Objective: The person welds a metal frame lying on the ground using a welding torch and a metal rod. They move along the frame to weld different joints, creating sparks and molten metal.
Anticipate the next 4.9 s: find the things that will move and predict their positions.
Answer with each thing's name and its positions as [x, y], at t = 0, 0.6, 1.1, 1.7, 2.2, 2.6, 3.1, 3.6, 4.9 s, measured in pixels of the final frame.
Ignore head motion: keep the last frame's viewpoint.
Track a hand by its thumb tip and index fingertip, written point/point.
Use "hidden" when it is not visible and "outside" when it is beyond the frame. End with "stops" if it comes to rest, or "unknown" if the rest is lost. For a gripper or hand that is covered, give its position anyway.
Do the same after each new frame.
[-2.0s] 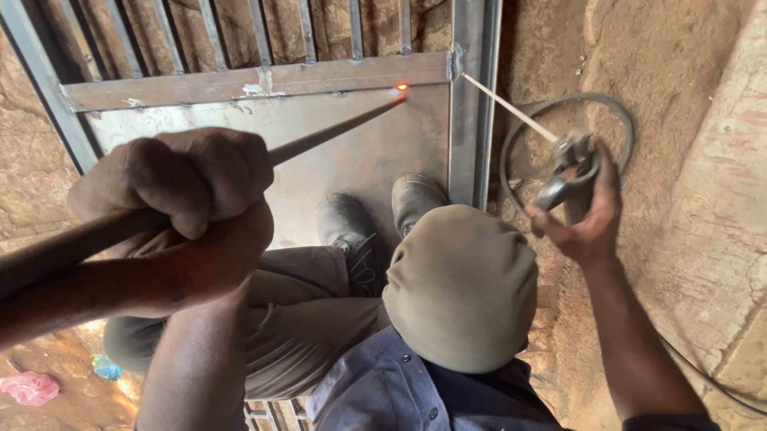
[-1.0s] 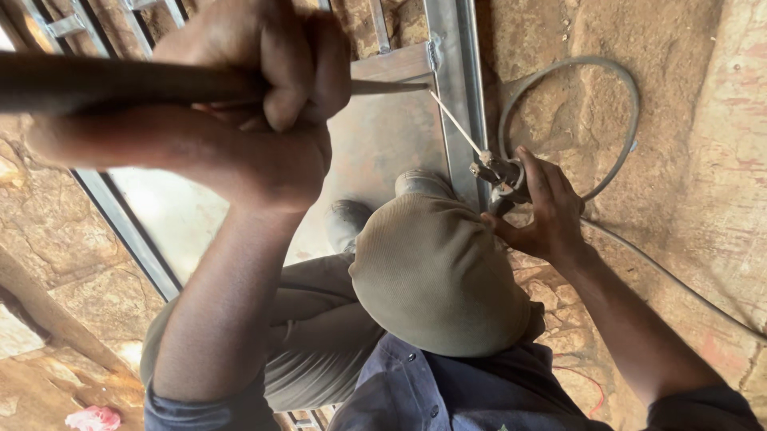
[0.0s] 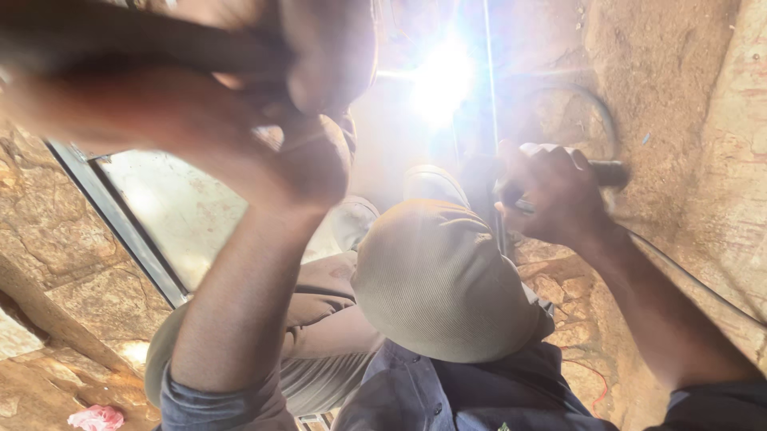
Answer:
long pointed metal rod: [192, 50] [231, 132] [224, 100] [214, 96] [208, 100] [210, 108] [208, 116] [215, 124] [208, 133]
welding electrode holder with cable: [539, 177] [557, 165] [520, 175] [528, 181] [530, 183] [527, 182] [517, 173] [519, 175] [521, 164]
left hand: [183, 110]/[297, 94] [264, 157]/[303, 151] [85, 139]/[270, 119] [274, 63]/[310, 117] [197, 114]/[314, 120] [176, 131]/[310, 122] [178, 141]/[308, 128] [165, 189]/[313, 136] [113, 233]/[312, 136]
right hand: [500, 204]/[508, 147] [523, 191]/[585, 121] [491, 203]/[523, 141] [495, 201]/[502, 150] [473, 212]/[491, 155] [493, 196]/[500, 145] [486, 200]/[518, 134] [488, 200]/[514, 137] [496, 193]/[535, 120]

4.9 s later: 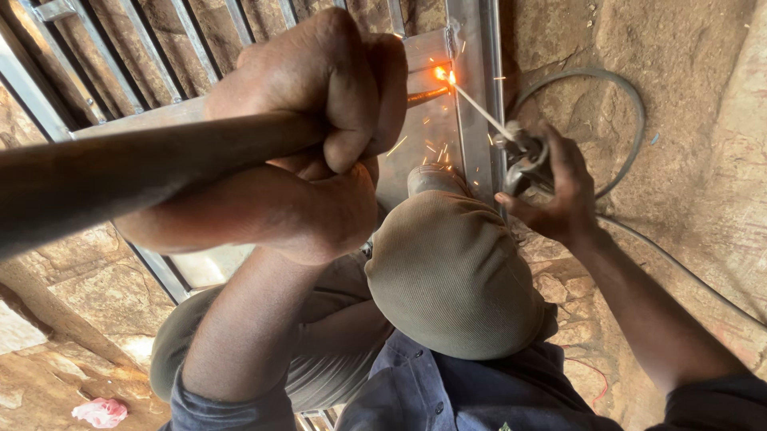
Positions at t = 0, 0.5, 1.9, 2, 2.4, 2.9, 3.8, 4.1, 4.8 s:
long pointed metal rod: [228, 144] [194, 78] outside outside outside outside outside outside outside
welding electrode holder with cable: [530, 165] [623, 133] hidden hidden outside outside [107, 237] [118, 241] [156, 234]
left hand: [132, 246]/[331, 145] [63, 172]/[239, 121] outside outside outside outside outside outside outside
right hand: [504, 194]/[546, 122] [613, 143]/[663, 92] [200, 45]/outside [157, 44]/outside outside [26, 178]/outside [147, 234]/[86, 248] [159, 238]/[104, 253] [191, 233]/[153, 255]

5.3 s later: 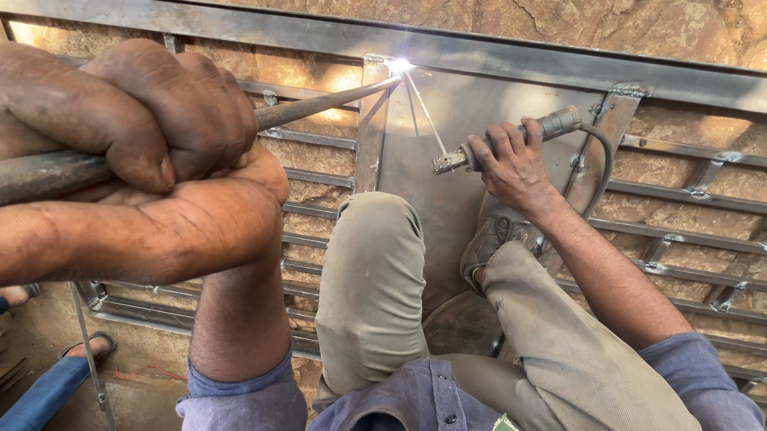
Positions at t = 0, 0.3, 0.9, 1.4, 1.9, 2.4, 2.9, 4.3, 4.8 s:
long pointed metal rod: [259, 119] [263, 124] [266, 131] [270, 130] [270, 135] [274, 139] [275, 162] [358, 122] [378, 127]
welding electrode holder with cable: [506, 141] [506, 143] [506, 143] [506, 143] [505, 143] [509, 146] [548, 162] [553, 154] [554, 155]
left hand: outside/[169, 178] [14, 282]/[179, 176] outside/[173, 176] outside/[178, 174] outside/[173, 184] [23, 282]/[181, 186] [33, 335]/[187, 225] [78, 274]/[245, 187] [140, 271]/[269, 191]
right hand: [483, 161]/[471, 138] [485, 160]/[466, 141] [485, 160]/[465, 142] [485, 160]/[466, 139] [485, 159]/[465, 137] [486, 167]/[473, 140] [512, 180]/[536, 143] [526, 176]/[513, 146] [526, 176]/[510, 150]

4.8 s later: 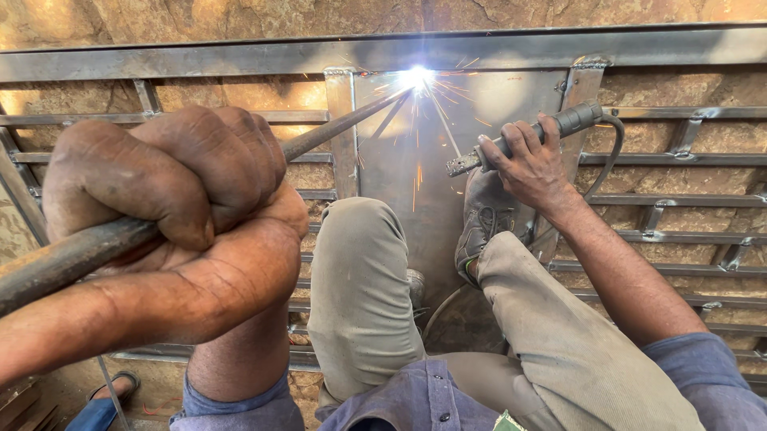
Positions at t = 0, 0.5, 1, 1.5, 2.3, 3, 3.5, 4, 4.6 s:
long pointed metal rod: [288, 150] [289, 148] [287, 149] [290, 153] [323, 179] [535, 151] [499, 179] [528, 179] [553, 135]
welding electrode holder with cable: [525, 139] [524, 140] [518, 142] [516, 143] [561, 150] [572, 152] stops
left hand: [39, 323]/[197, 225] [21, 316]/[190, 225] [17, 315]/[184, 233] outside/[196, 234] [151, 342]/[228, 253] [541, 235]/[421, 233] [523, 283]/[441, 287] [544, 264]/[485, 293] [567, 242]/[498, 233]
right hand: [502, 163]/[480, 140] [502, 162]/[480, 136] [493, 168]/[481, 131] [493, 170]/[480, 130] [523, 178]/[531, 145] [535, 177]/[542, 144] [534, 166]/[540, 136] [536, 165]/[530, 139] [541, 162]/[529, 142]

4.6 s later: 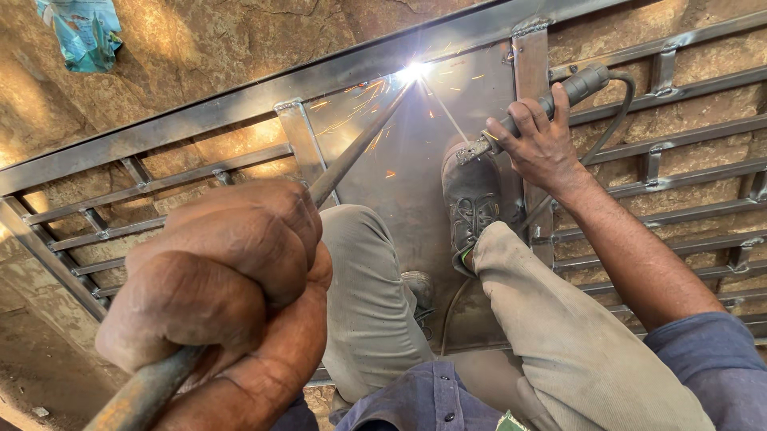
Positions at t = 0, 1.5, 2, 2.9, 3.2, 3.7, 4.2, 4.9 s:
long pointed metal rod: [315, 198] [324, 206] [334, 203] [298, 191] [414, 230] [533, 155] [614, 152] [559, 139]
welding electrode holder with cable: [535, 115] [530, 113] [528, 113] [590, 124] [603, 123] [591, 120] [572, 108] [576, 106]
left hand: [369, 286]/[244, 316] [337, 275]/[260, 302] [308, 302]/[256, 312] [128, 357]/[168, 307] [412, 362]/[310, 368] [540, 235]/[410, 258] [654, 283]/[473, 250] [553, 231]/[423, 247]
right hand: [510, 137]/[489, 122] [499, 138]/[488, 111] [488, 148]/[487, 110] [543, 147]/[558, 122] [548, 146]/[571, 120] [542, 149]/[553, 118] [545, 132]/[534, 109] [543, 126]/[540, 107]

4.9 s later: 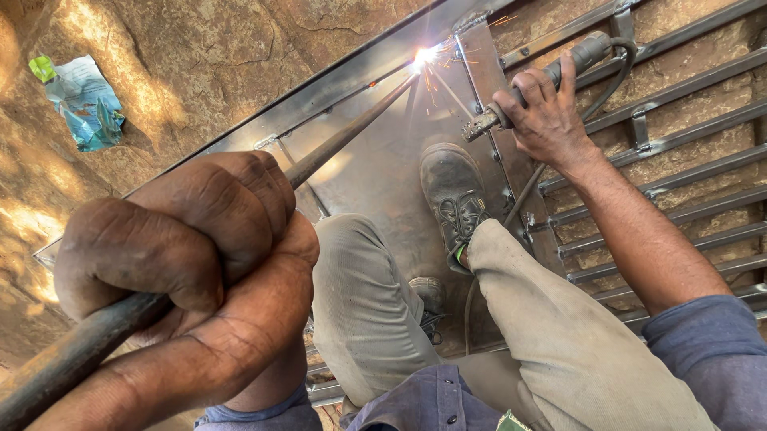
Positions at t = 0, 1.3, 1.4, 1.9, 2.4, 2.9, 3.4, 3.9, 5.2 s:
long pointed metal rod: [294, 176] [289, 204] [288, 198] [279, 187] [285, 192] [271, 191] [282, 168] [139, 89] [106, 320]
welding electrode holder with cable: [537, 87] [538, 83] [536, 83] [677, 51] [656, 65] [662, 50] [732, 102] hidden [451, 148]
left hand: [171, 276]/[208, 283] [148, 372]/[223, 267] [132, 387]/[219, 266] outside/[192, 282] [30, 416]/[188, 283] outside/[178, 280] outside/[158, 196] [218, 78]/[309, 139] [201, 260]/[269, 258]
right hand: [512, 113]/[498, 96] [512, 114]/[501, 89] [509, 115]/[500, 89] [671, 51]/[676, 10] [619, 71]/[669, 18] [638, 93]/[682, 30] [668, 120]/[712, 69] [672, 168]/[714, 142] [457, 129]/[444, 120]

